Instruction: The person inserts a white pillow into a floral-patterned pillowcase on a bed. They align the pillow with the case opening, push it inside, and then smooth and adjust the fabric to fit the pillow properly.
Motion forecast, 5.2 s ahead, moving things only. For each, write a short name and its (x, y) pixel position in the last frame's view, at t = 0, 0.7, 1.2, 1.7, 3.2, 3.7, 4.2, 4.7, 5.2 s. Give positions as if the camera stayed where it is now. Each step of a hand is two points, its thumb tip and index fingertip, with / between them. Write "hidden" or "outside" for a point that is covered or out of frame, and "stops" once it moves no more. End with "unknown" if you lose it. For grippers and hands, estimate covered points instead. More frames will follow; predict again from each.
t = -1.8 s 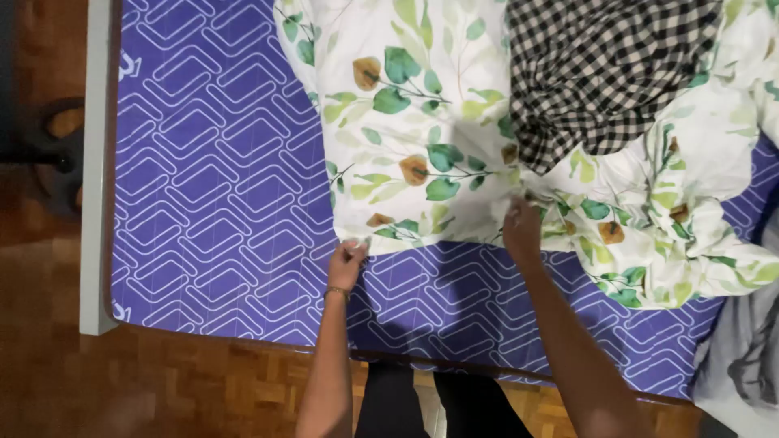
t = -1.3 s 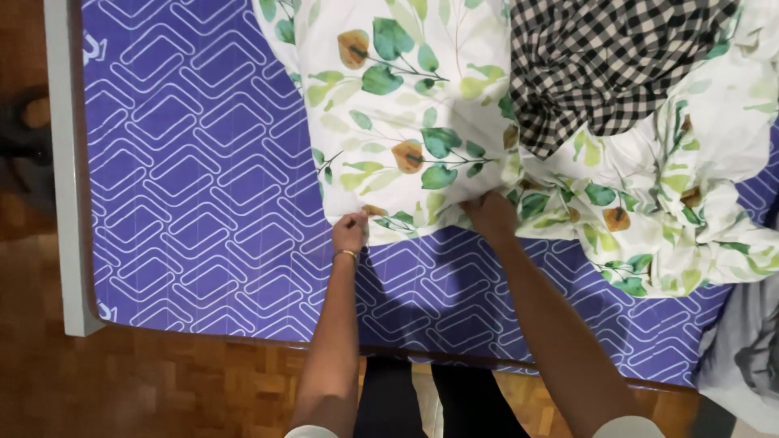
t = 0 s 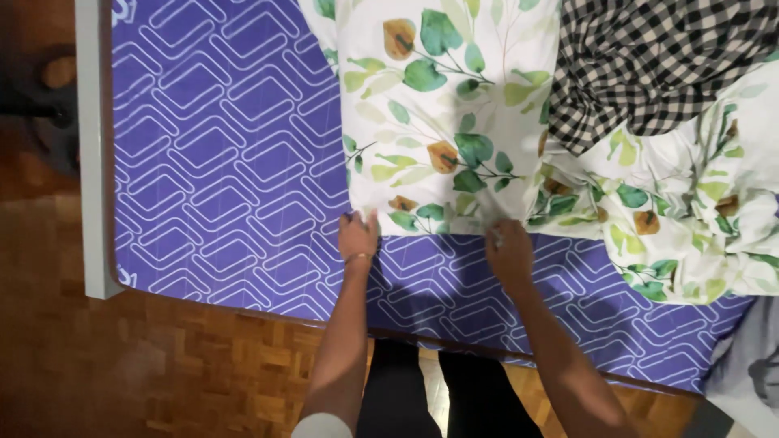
pillow in leaf-print pillowcase: (444, 103) (441, 117) (448, 123) (452, 134) (437, 99) (440, 110) (431, 114) (443, 123) (441, 126)
left hand: (375, 214)/(361, 217) (352, 235)/(352, 251) (381, 235)/(374, 234) (379, 256)/(375, 255) (422, 222)/(421, 210) (394, 215)/(353, 192) (401, 221)/(404, 212) (417, 250)/(418, 248) (426, 253)/(427, 247)
right hand: (489, 233)/(496, 226) (446, 244)/(446, 245) (439, 259)/(439, 260) (439, 270)/(442, 263) (522, 207)/(533, 200) (492, 211)/(501, 177) (524, 224)/(522, 221) (536, 232)/(534, 223) (506, 231)/(513, 215)

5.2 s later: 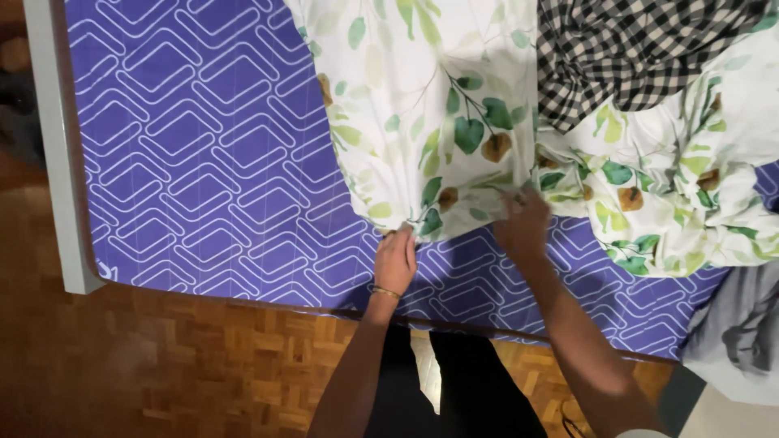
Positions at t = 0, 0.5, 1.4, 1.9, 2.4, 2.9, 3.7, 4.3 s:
pillow in leaf-print pillowcase: (428, 97) (439, 96) (435, 101) (435, 107) (439, 106) (447, 100) (458, 183) (480, 168)
left hand: (412, 239)/(413, 232) (421, 236)/(411, 216) (356, 267)/(363, 249) (379, 269)/(387, 261) (389, 267)/(398, 255) (385, 224)/(381, 224) (363, 246)/(348, 228) (446, 147)/(423, 114)
right hand: (496, 213)/(504, 197) (500, 188)/(493, 180) (482, 225)/(480, 221) (494, 219)/(486, 210) (502, 232)/(499, 227) (539, 120)/(561, 108) (569, 267)/(590, 281) (402, 127)/(402, 97)

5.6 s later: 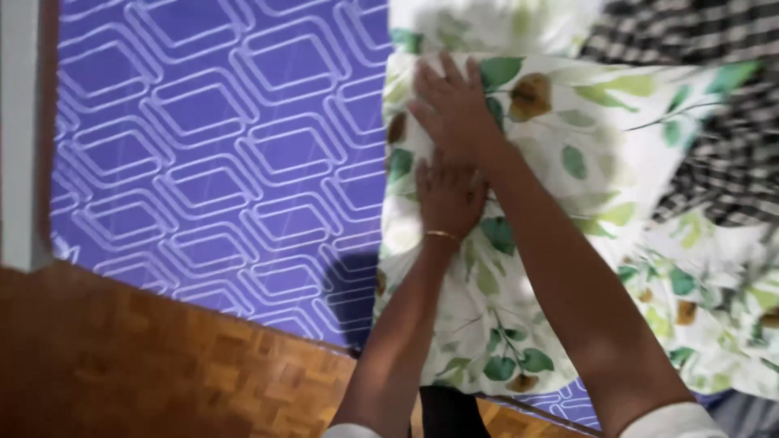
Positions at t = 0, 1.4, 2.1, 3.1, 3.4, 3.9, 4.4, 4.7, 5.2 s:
pillow in leaf-print pillowcase: (517, 219) (512, 185) (515, 182) (516, 176) (491, 176) (533, 137) (499, 147) (502, 147) (498, 153)
left hand: (480, 179)/(471, 163) (407, 111)/(388, 121) (497, 199)/(511, 197) (457, 140)/(449, 137) (421, 204)/(403, 185) (446, 191)/(449, 167) (414, 205)/(418, 199) (416, 232)/(415, 229) (440, 250)/(447, 241)
right hand: (415, 109)/(414, 79) (467, 205)/(498, 167) (432, 148)/(437, 104) (611, 220)/(609, 225) (558, 243)/(569, 224) (594, 212)/(626, 200) (527, 235)/(527, 235) (514, 281)/(513, 274) (525, 283)/(516, 279)

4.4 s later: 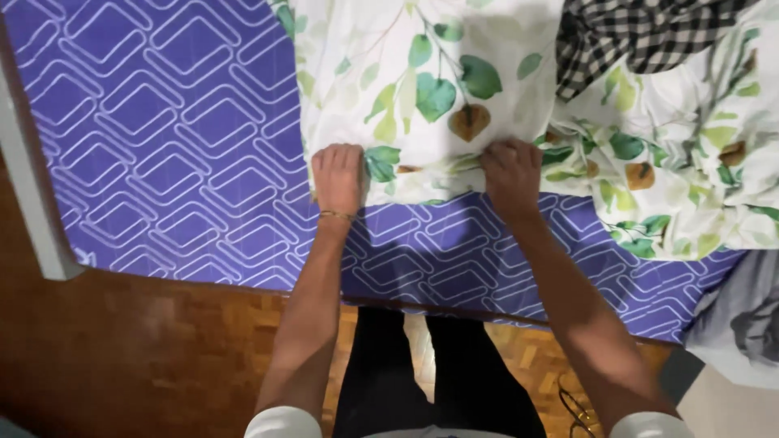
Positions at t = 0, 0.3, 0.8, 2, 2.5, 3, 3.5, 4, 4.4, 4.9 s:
pillow in leaf-print pillowcase: (428, 79) (433, 80) (436, 87) (451, 91) (438, 94) (436, 87) (444, 92) stops
left hand: (363, 154)/(365, 148) (368, 178)/(369, 176) (400, 191)/(406, 182) (326, 193)/(328, 201) (307, 194)/(310, 202) (353, 196)/(352, 194) (325, 135)/(327, 136) (342, 158)/(332, 144) (331, 177)/(335, 174) (365, 230)/(361, 225)
right hand: (481, 157)/(481, 158) (487, 208)/(485, 202) (501, 209)/(494, 209) (552, 172)/(554, 176) (542, 198)/(540, 201) (506, 201)/(508, 197) (555, 134)/(554, 135) (563, 155)/(568, 132) (511, 211)/(504, 201) (511, 181)/(530, 167)

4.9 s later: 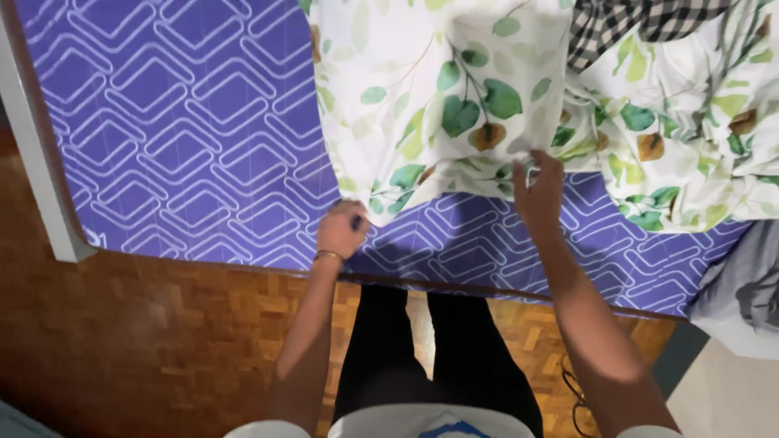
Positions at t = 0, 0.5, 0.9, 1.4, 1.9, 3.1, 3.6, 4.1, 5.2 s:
pillow in leaf-print pillowcase: (441, 79) (439, 69) (440, 44) (423, 2) (432, 21) (644, 62) outside outside outside
left hand: (368, 220)/(364, 216) (342, 145)/(338, 140) (323, 169)/(314, 153) (386, 106)/(320, 101) (362, 146)/(349, 134) (629, 221)/(604, 162) outside (761, 198)/(741, 173) (673, 116)/(676, 91)
right hand: (514, 165)/(532, 151) (524, 145)/(537, 152) (544, 158)/(553, 149) (446, 118)/(515, 95) (489, 150)/(504, 143) (765, 248)/outside outside outside (665, 134)/(667, 113)

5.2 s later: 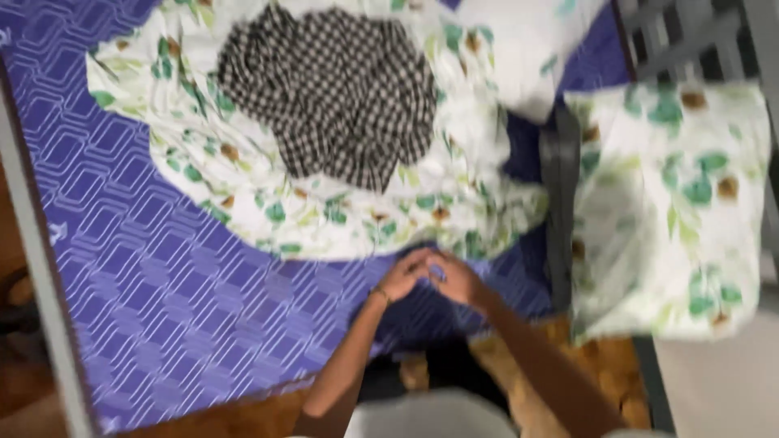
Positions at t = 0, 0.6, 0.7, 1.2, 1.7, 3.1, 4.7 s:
white pillow with teal marks: (536, 43) (536, 43) (536, 43) (491, 51) (478, 44) (208, 433) (295, 211)
leaf-print bed sheet: (316, 201) (316, 201) (316, 201) (316, 201) (316, 201) (316, 201) (432, 182)
left hand: (428, 266)/(429, 250) (426, 202)/(419, 166) (403, 193)/(407, 171) (398, 192)/(405, 170) (427, 195)/(407, 182) (280, 239)/(289, 235) (357, 231)/(347, 202)
right hand: (431, 276)/(427, 264) (443, 181)/(442, 164) (442, 166)/(441, 148) (501, 93)/(490, 110) (471, 134)/(474, 143) (358, 231)/(383, 250) (458, 113)/(465, 102)

